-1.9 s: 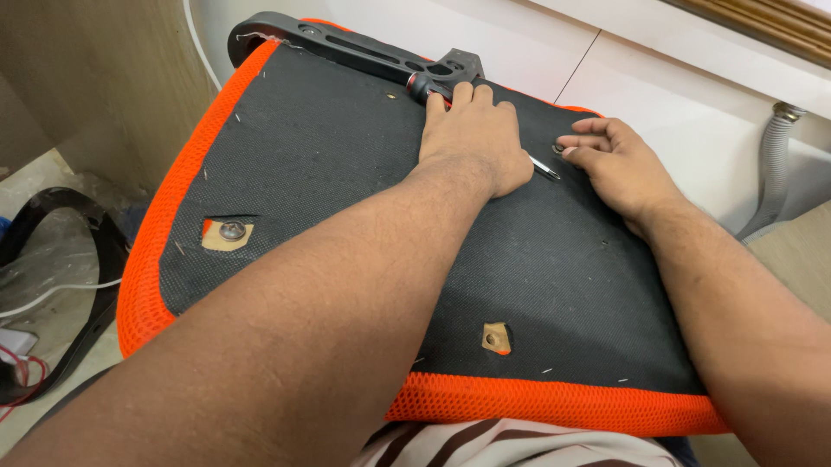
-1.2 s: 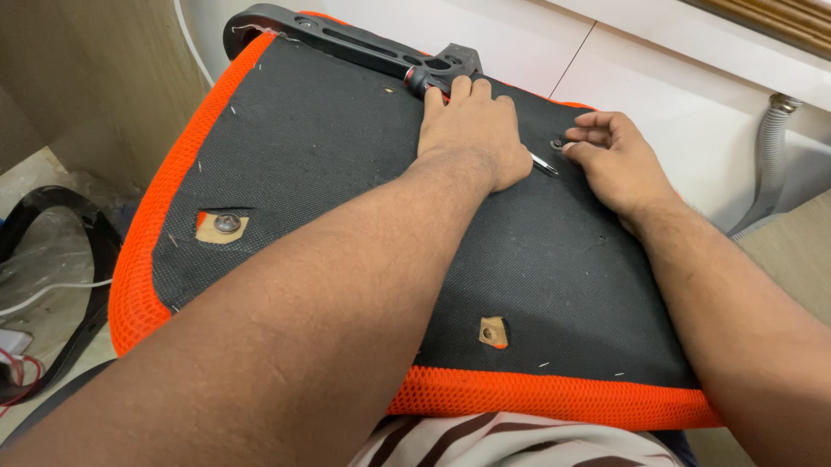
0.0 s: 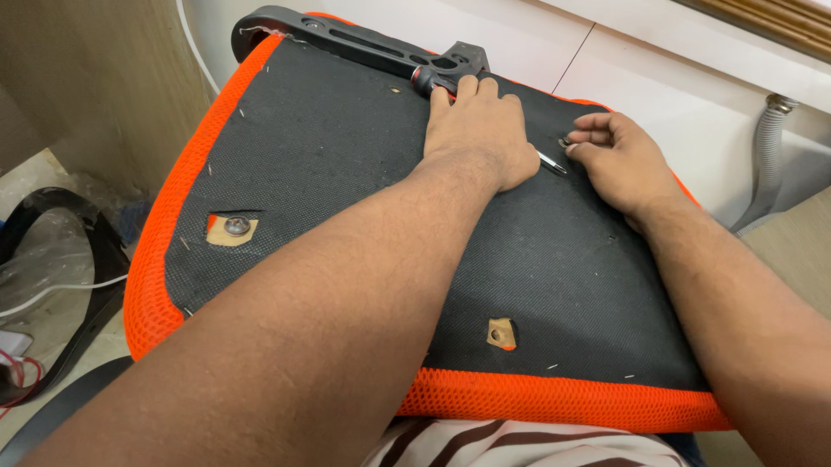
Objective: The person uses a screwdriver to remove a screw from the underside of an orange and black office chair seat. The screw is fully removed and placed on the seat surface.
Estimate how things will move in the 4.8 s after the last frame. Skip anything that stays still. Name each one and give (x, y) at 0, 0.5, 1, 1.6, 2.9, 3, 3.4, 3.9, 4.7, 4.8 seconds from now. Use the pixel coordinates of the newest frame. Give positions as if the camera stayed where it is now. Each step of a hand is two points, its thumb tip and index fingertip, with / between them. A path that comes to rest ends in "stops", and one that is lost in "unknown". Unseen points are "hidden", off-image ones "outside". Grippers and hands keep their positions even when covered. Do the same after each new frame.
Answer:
right hand: (574, 150)/(580, 126) (577, 145)/(576, 124) (570, 147)/(568, 117) (572, 148)/(576, 123) (573, 144)/(569, 117) (573, 142)/(571, 116) (563, 147)/(562, 116) (566, 157)/(573, 125) (566, 147)/(560, 122) (571, 151)/(579, 123)

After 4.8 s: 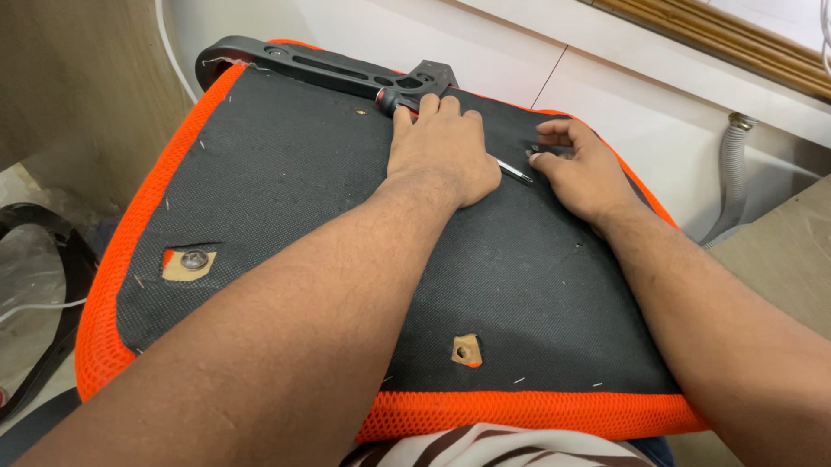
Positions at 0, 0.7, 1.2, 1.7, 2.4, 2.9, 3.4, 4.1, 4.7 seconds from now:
right hand: (541, 161)/(548, 134) (538, 162)/(544, 138) (539, 155)/(543, 141) (534, 158)/(542, 137) (542, 146)/(541, 131) (541, 159)/(532, 132) (540, 150)/(534, 134) (541, 160)/(544, 137) (538, 151)/(531, 127)

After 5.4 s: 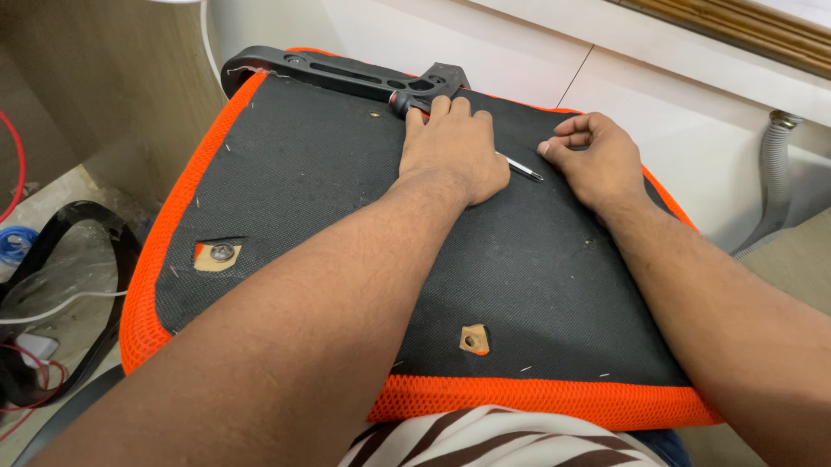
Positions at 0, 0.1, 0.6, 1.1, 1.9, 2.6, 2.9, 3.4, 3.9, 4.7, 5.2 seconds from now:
white cable: hidden hidden hidden hidden hidden outside outside outside (272, 49) (186, 57) (141, 45)
left hand: (489, 161)/(476, 136) (491, 161)/(477, 138) (486, 160)/(476, 138) (489, 159)/(477, 133) (487, 161)/(476, 139) (487, 159)/(473, 136) (472, 130)/(470, 100) (390, 28)/outside (362, 28)/(345, 62) (251, 90)/(213, 64) (260, 86)/(151, 45)
right hand: (549, 152)/(565, 139) (547, 149)/(562, 131) (534, 153)/(547, 129) (544, 148)/(569, 127) (546, 153)/(551, 144) (539, 151)/(549, 137) (535, 152)/(540, 142) (482, 133)/(483, 117) (478, 137)/(477, 124) (481, 139)/(477, 133) (486, 141)/(482, 135)

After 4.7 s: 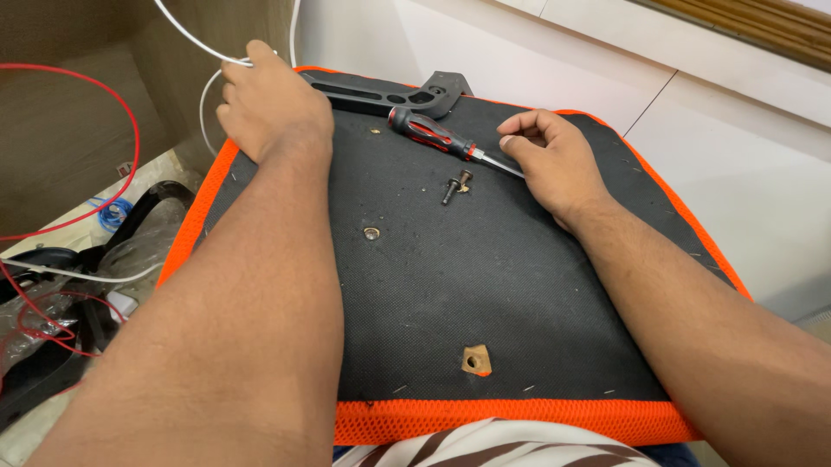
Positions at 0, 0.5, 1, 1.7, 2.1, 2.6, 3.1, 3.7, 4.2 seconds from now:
red and black screwdriver: (462, 149) (462, 149) (502, 143) (542, 171) (543, 174) (551, 172) (552, 171) (551, 171) (557, 167)
white cable: (234, 60) (195, 49) (230, 70) hidden hidden hidden hidden hidden hidden
left hand: (290, 90)/(258, 66) (297, 86)/(209, 50) (472, 116)/(450, 89) (549, 155)/(535, 116) (554, 149)/(533, 118) (562, 151)/(536, 122) stops
right hand: (505, 142)/(503, 135) (511, 144)/(509, 137) (594, 158)/(602, 138) (598, 163)/(600, 134) (602, 158)/(608, 140) (613, 155)/(617, 139) (613, 155)/(624, 137) (605, 161)/(630, 145) (605, 156)/(613, 146)

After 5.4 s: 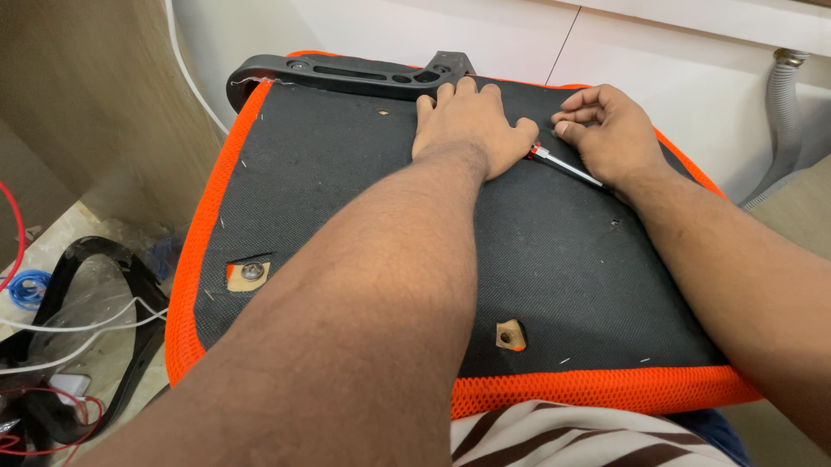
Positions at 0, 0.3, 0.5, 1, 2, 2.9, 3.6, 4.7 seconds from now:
right hand: (562, 129)/(569, 110) (556, 129)/(563, 113) (556, 123)/(571, 115) (560, 127)/(570, 114) (568, 119)/(571, 115) (558, 120)/(567, 121) (554, 131)/(561, 124) (558, 121)/(560, 103)

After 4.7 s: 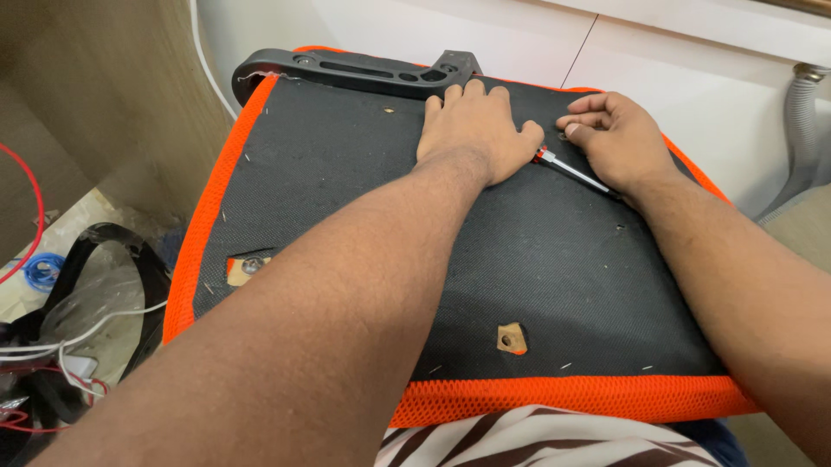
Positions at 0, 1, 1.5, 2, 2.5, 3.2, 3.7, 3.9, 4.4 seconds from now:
small dark metal screw: (564, 135) (567, 124) (563, 133) (563, 131) (565, 122) (565, 128) (569, 125) stops
right hand: (568, 124)/(570, 107) (567, 133)/(578, 121) (570, 123)/(575, 108) (566, 130)/(577, 114) (561, 127)/(571, 115) (565, 127)/(572, 109) (563, 132)/(579, 111) stops

